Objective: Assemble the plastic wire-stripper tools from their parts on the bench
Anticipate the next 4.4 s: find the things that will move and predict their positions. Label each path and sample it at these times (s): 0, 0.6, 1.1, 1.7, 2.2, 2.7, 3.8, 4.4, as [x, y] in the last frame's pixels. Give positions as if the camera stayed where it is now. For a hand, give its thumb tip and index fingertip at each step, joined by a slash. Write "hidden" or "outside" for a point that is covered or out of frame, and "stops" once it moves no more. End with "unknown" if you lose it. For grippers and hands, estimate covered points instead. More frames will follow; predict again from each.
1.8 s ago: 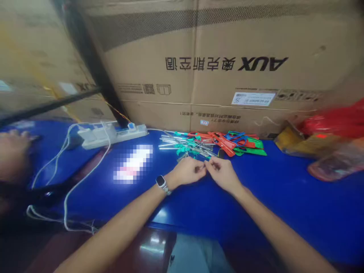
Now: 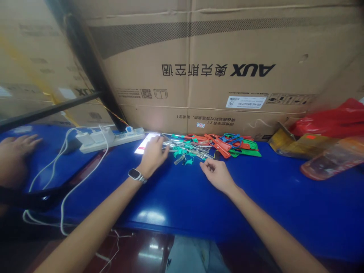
orange plastic tool with long metal tube: hidden [193, 137] [191, 136] [193, 131] [189, 134] [190, 163] [188, 168] [187, 167]
black and yellow screwdriver: [213, 154] [213, 154] [213, 154] [213, 154] [213, 154] [213, 154] [223, 161] [213, 140]
left hand: [169, 145]/[167, 142] [194, 158]/[195, 159] [194, 158]/[194, 160] [191, 150]/[193, 151] [190, 147]/[194, 135] [194, 169]/[194, 162] [199, 173]/[198, 167] [205, 171]/[203, 167]
right hand: [199, 163]/[207, 173] [203, 139]/[201, 139] [201, 140]/[198, 137] [201, 133]/[200, 129] [199, 140]/[195, 141] [217, 158]/[218, 166] [215, 159]/[220, 162] [205, 141]/[210, 143]

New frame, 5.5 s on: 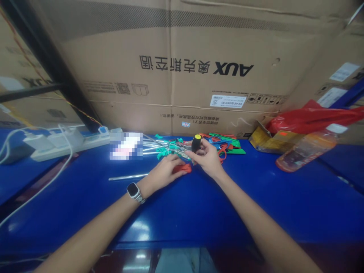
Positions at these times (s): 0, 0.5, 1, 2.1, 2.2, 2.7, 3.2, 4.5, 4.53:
left hand: [189, 172]/[189, 166] [189, 172]/[189, 166] [189, 172]/[188, 167] [191, 158]/[194, 159] [192, 158]/[193, 159] [195, 157]/[190, 158] [194, 160]/[191, 161] [190, 159]/[193, 160] [191, 159]/[193, 160]

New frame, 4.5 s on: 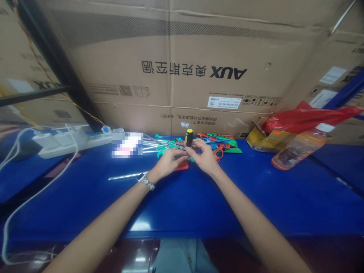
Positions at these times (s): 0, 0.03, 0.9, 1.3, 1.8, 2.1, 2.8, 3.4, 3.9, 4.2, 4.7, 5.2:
orange plastic tool with long metal tube: [168, 168] [168, 168] [168, 167] [168, 168] [168, 168] [168, 168] [168, 168] [170, 167] [169, 167] [169, 167] [174, 163] [179, 146]
black and yellow screwdriver: [189, 141] [190, 141] [192, 142] [189, 141] [189, 140] [185, 143] [193, 144] [202, 139] [199, 150] [200, 154] [200, 152] [200, 149]
left hand: [188, 157]/[191, 158] [188, 157]/[190, 158] [189, 156]/[188, 157] [187, 157]/[189, 158] [184, 165]/[181, 161] [184, 170]/[181, 167] [184, 169]/[182, 166] [189, 164]/[187, 163] [186, 160]/[184, 155] [183, 172]/[177, 165] [186, 167]/[188, 161] [166, 135]/[168, 139]
right hand: [186, 148]/[186, 148] [185, 148]/[186, 148] [184, 148]/[189, 147] [185, 148]/[185, 148] [185, 148]/[184, 148] [181, 153]/[185, 154] [184, 153]/[187, 156] [193, 145]/[195, 150] [199, 155]/[203, 161] [201, 160]/[202, 164] [187, 154]/[189, 161] [190, 148]/[188, 157]

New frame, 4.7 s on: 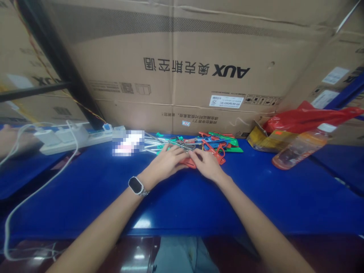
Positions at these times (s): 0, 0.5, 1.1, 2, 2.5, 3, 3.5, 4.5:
orange plastic tool with long metal tube: [176, 162] [181, 144] [169, 157] [180, 158] [180, 159] [182, 159] [181, 160] [173, 159]
small green plastic collar: hidden [170, 132] [177, 141] [190, 156] [192, 155] hidden hidden [186, 152]
left hand: [188, 166]/[190, 159] [168, 133]/[170, 137] [166, 125]/[167, 137] [188, 160]/[187, 161] [194, 160]/[191, 162] [191, 161]/[189, 159] [190, 159]/[187, 155] [185, 155]/[178, 161]
right hand: [189, 152]/[191, 160] [192, 146]/[190, 155] [173, 160]/[174, 170] unknown

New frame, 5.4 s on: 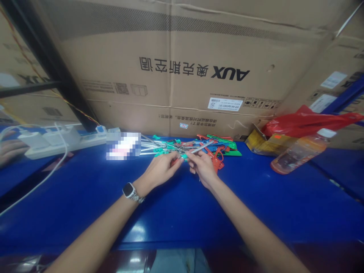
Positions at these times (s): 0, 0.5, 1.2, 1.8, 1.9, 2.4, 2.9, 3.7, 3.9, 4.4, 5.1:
orange plastic tool with long metal tube: [169, 164] [169, 165] [167, 170] [161, 165] stops
small green plastic collar: [184, 156] [186, 155] [189, 157] [196, 152] [197, 151] [203, 146] [202, 142] [199, 143] [200, 141] [200, 138] [200, 137]
right hand: [186, 153]/[189, 153] [188, 150]/[190, 155] [194, 147]/[195, 153] [197, 142]/[199, 150] [198, 141]/[199, 148] [194, 143]/[199, 147] [190, 139]/[199, 142] [186, 144]/[194, 146] [188, 141]/[196, 143] [186, 137]/[195, 141] [187, 138]/[194, 140]

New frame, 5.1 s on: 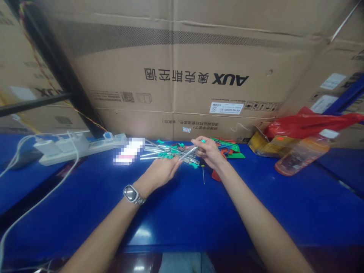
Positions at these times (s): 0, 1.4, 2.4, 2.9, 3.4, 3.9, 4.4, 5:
orange plastic tool with long metal tube: [167, 168] [166, 167] [176, 166] [187, 160] [183, 162] [170, 176] [178, 179] [176, 178]
black and yellow screwdriver: [202, 165] [202, 165] [202, 165] [202, 165] [202, 165] [202, 165] [203, 164] [196, 156]
left hand: [182, 162]/[178, 165] [178, 160]/[174, 167] [179, 132]/[183, 144] [183, 153]/[186, 148] [181, 152]/[180, 152] [173, 179]/[168, 180] [195, 184]/[194, 177] [191, 182]/[189, 175]
right hand: [191, 142]/[197, 145] [193, 149]/[194, 150] [173, 168]/[175, 164] [182, 161]/[183, 154] [181, 166]/[181, 154] [177, 182]/[173, 171] [201, 164]/[206, 167] [195, 155]/[200, 158]

